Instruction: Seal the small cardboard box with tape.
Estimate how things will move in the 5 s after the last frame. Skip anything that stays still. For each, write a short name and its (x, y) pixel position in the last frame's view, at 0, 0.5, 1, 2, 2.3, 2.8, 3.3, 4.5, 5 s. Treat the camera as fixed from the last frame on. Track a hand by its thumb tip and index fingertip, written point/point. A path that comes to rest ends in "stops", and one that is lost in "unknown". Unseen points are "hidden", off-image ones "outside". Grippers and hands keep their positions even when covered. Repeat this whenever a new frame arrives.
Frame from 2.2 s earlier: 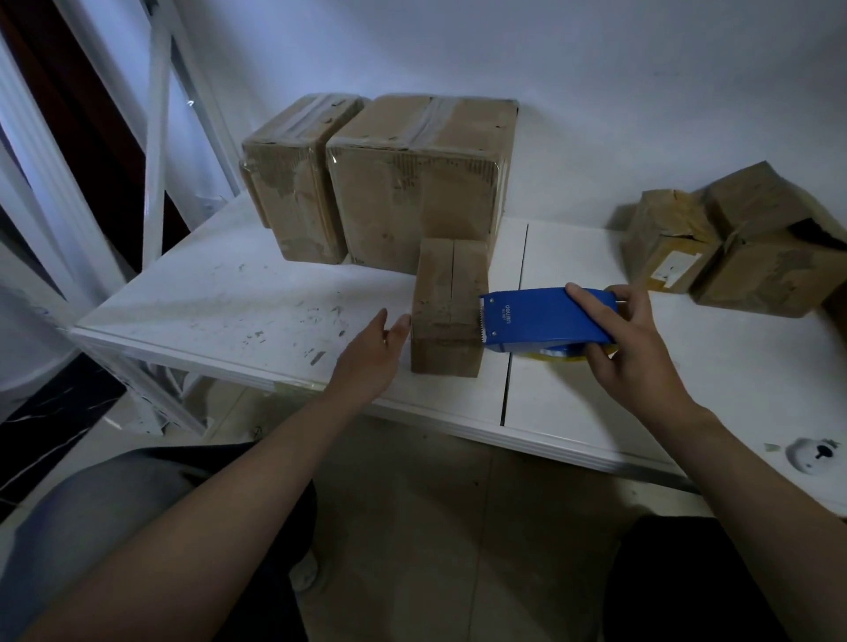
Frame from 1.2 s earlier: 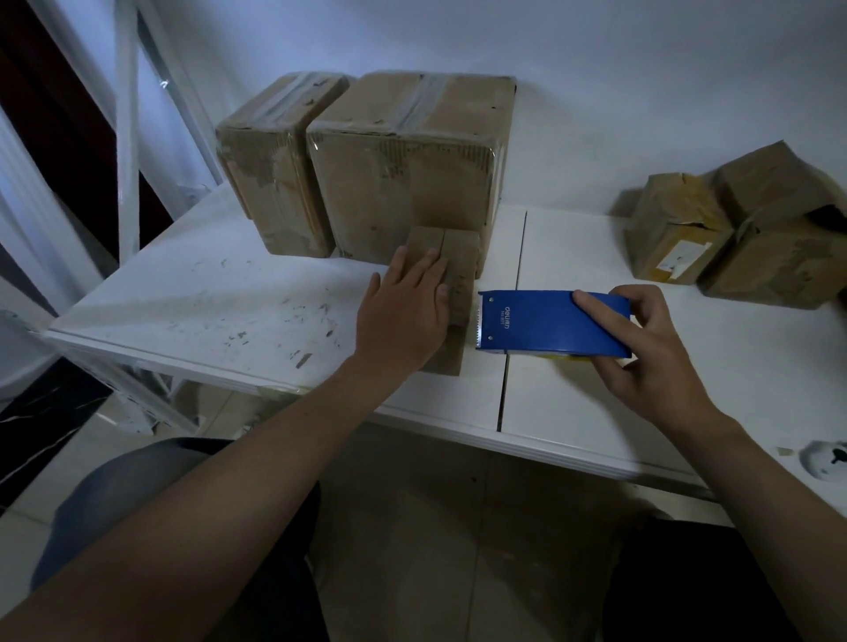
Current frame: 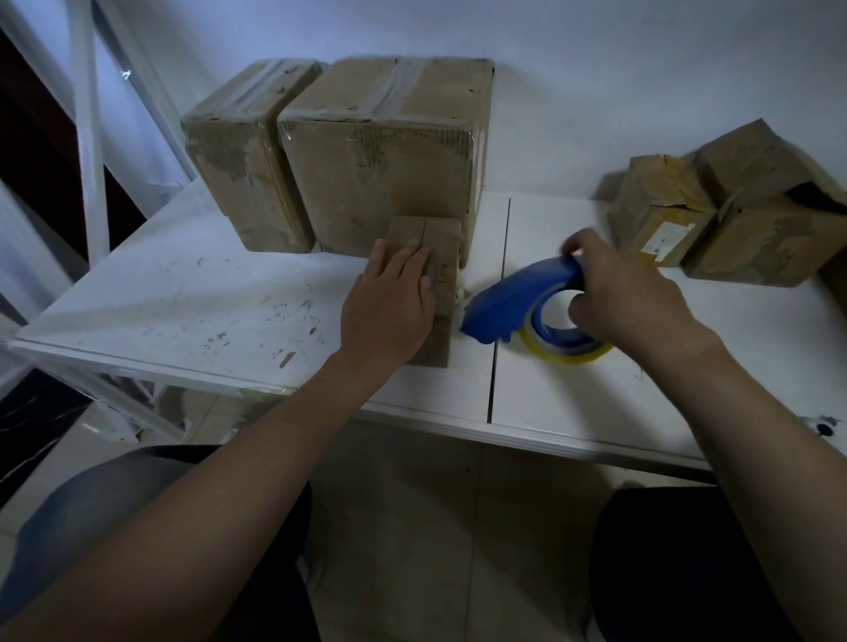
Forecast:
small plain brown cardboard box: (421, 290) (418, 293) (413, 290) (400, 313) (401, 313) (398, 316) (397, 315) (403, 310) (575, 192)
blue tape dispenser with tape roll: (540, 310) (537, 329) (546, 329) stops
left hand: (426, 271)/(420, 250) (426, 274)/(419, 242) (395, 266)/(386, 235) (358, 277)/(351, 262) (351, 279)/(366, 282) (402, 295)/(398, 252) (411, 347)/(393, 264) (388, 346)/(368, 306) (548, 243)/(521, 231)
right hand: (586, 303)/(566, 257) (581, 321)/(586, 311) (409, 275)/(440, 258) (410, 285)/(421, 271) (444, 273)/(417, 291) (406, 281)/(386, 257) (389, 345)/(400, 268) (415, 343)/(427, 286) (597, 247)/(615, 195)

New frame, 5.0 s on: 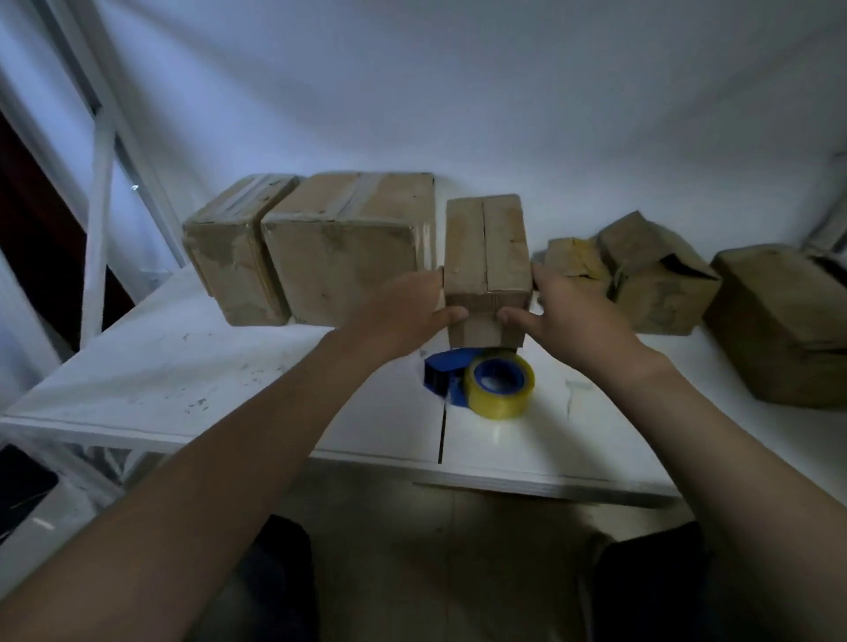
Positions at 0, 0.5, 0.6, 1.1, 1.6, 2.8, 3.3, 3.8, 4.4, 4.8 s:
small plain brown cardboard box: (486, 270) (482, 290) (483, 290) (466, 274) (464, 268) stops
blue tape dispenser with tape roll: (480, 381) (480, 381) (480, 381) (480, 381) (480, 381) (480, 381) (480, 381) (480, 379) (529, 287) (504, 267)
small yellowish box with white label: (574, 267) (574, 267) (574, 267) (574, 267) (574, 267) (556, 281) (482, 298) (371, 328) (447, 359) (454, 358)
left hand: (464, 308)/(446, 300) (474, 308)/(456, 302) (474, 310)/(458, 303) (451, 316)/(436, 306) (483, 313)/(472, 299) (578, 285)/(561, 265) (471, 315)/(468, 277) (374, 338)/(359, 309) (419, 372)/(432, 320) (419, 281)/(427, 276)
right hand: (498, 310)/(509, 272) (492, 309)/(505, 298) (491, 316)/(505, 305) (469, 290)/(486, 288) (533, 313)/(552, 289) (620, 319)/(624, 317) (519, 335)/(518, 306) (498, 363)/(490, 333) (557, 305)/(547, 261) (530, 282)/(521, 234)

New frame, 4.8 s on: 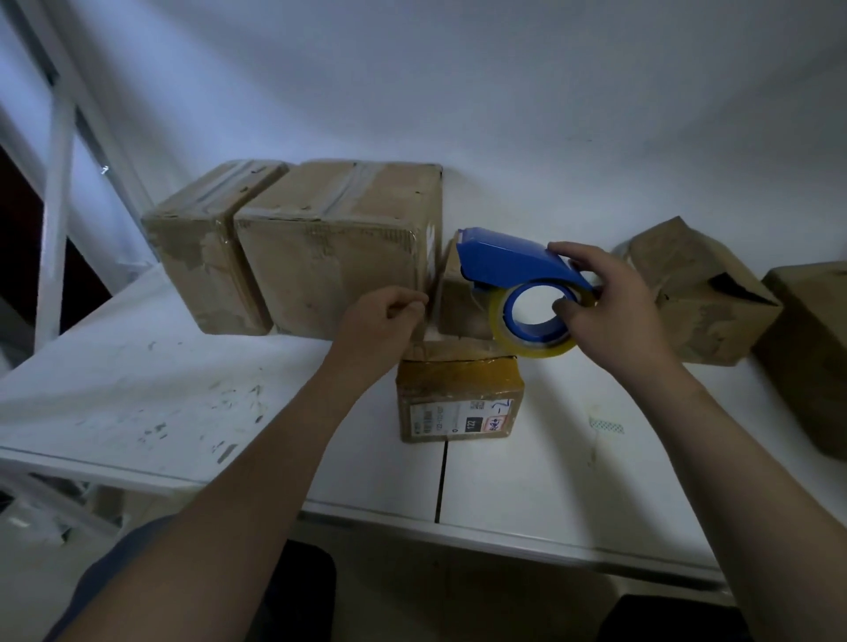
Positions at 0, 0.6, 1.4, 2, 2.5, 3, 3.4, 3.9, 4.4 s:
blue tape dispenser with tape roll: (528, 290) (511, 289) (497, 313) (496, 306) (479, 327) (500, 319) (496, 321) (481, 328) (478, 330)
left hand: (420, 299)/(430, 292) (429, 285)/(442, 295) (427, 326)/(426, 329) (423, 321)/(419, 326) (399, 348)/(393, 339) (371, 353)/(349, 352) (368, 360)/(341, 351) (377, 378)/(369, 385) (405, 385)/(389, 392)
right hand: (558, 306)/(550, 247) (543, 303)/(531, 246) (541, 322)/(514, 268) (543, 316)/(517, 261) (525, 330)/(497, 279) (551, 316)/(515, 269) (544, 319)/(512, 274) (528, 323)/(490, 282) (529, 325)/(488, 284)

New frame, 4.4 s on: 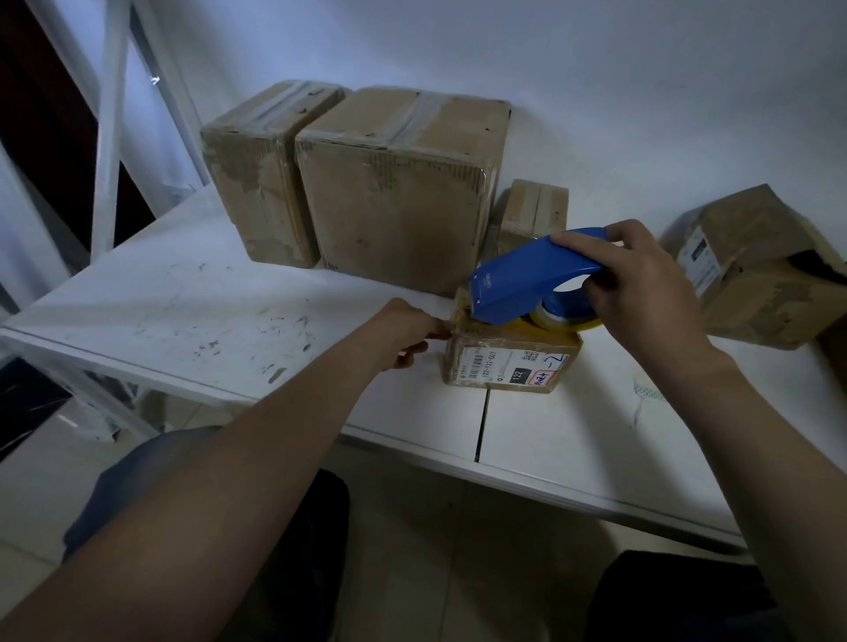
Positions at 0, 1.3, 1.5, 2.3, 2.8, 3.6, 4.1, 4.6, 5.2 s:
blue tape dispenser with tape roll: (544, 279) (544, 279) (568, 278) (571, 302) (550, 299) (616, 302) (594, 313) (581, 312) (606, 345)
small yellowish box with white label: (511, 345) (511, 345) (511, 343) (457, 333) (444, 331) stops
left hand: (456, 329)/(440, 334) (463, 289)/(465, 295) (463, 290)/(465, 295) (411, 281)/(414, 281) (470, 336)/(429, 288) (489, 337)/(458, 276) (509, 306)/(476, 275) (490, 349)/(482, 278) (516, 343)/(487, 287)
right hand: (597, 279)/(562, 231) (608, 285)/(570, 231) (632, 283)/(590, 232) (623, 316)/(596, 261) (600, 315)/(572, 259) (673, 318)/(647, 261) (646, 322)/(609, 275) (619, 308)/(588, 266) (655, 331)/(606, 306)

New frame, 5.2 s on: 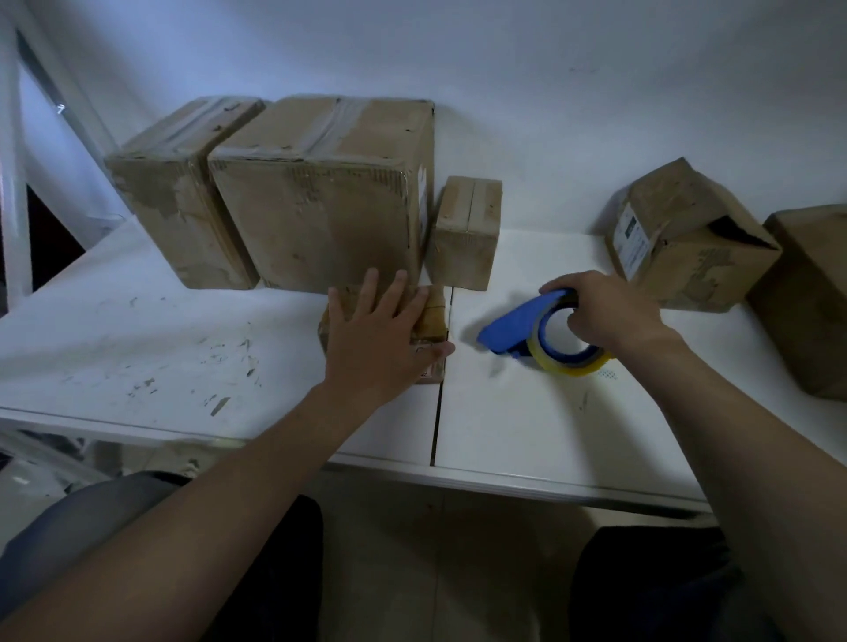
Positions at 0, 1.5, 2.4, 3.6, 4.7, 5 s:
blue tape dispenser with tape roll: (547, 331) (543, 348) (545, 340) (528, 266) (514, 318) (531, 328)
small yellowish box with white label: (384, 335) (409, 340) (412, 327) (402, 328) stops
left hand: (453, 342)/(423, 288) (405, 373)/(419, 327) (436, 310)/(431, 306) (422, 264)/(439, 273) (368, 319)/(324, 293) (352, 331)/(300, 310)
right hand: (590, 312)/(543, 293) (411, 377)/(405, 301) (589, 343)/(587, 308) (560, 282)/(572, 229) (571, 334)/(545, 274) (583, 345)/(560, 289)

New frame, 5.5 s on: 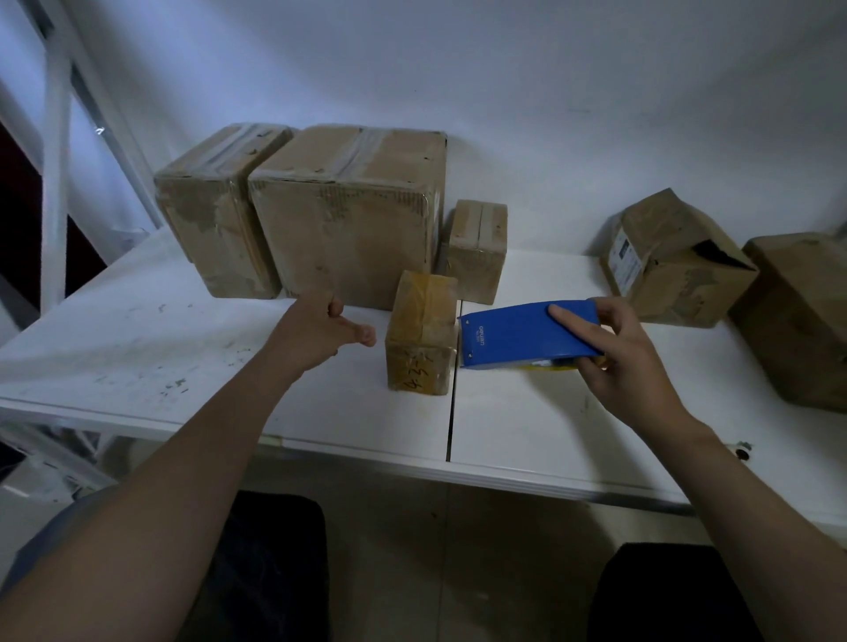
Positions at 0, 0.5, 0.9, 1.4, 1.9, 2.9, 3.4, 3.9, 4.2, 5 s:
blue tape dispenser with tape roll: (533, 335) (522, 346) (519, 347) (516, 346) (545, 343) (514, 326) (536, 354) (508, 355) stops
small yellowish box with white label: (422, 332) (422, 332) (420, 332) (422, 331) (423, 331) (424, 330) (425, 330) (424, 330) (417, 344) (396, 342)
left hand: (375, 337)/(333, 318) (385, 334)/(358, 336) (384, 305)/(384, 296) (442, 306)/(445, 288) (441, 307)/(444, 294) (453, 310)/(445, 292) (463, 310)/(452, 288) (417, 282)/(413, 266) (401, 301)/(397, 291) (387, 320)/(376, 301)
right hand: (579, 356)/(558, 304) (561, 368)/(543, 316) (558, 368)/(540, 317) (554, 369)/(538, 319) (581, 367)/(564, 314) (538, 305)/(499, 274) (567, 337)/(556, 325) (484, 302)/(476, 297) (436, 304)/(442, 337) (409, 312)/(421, 316)

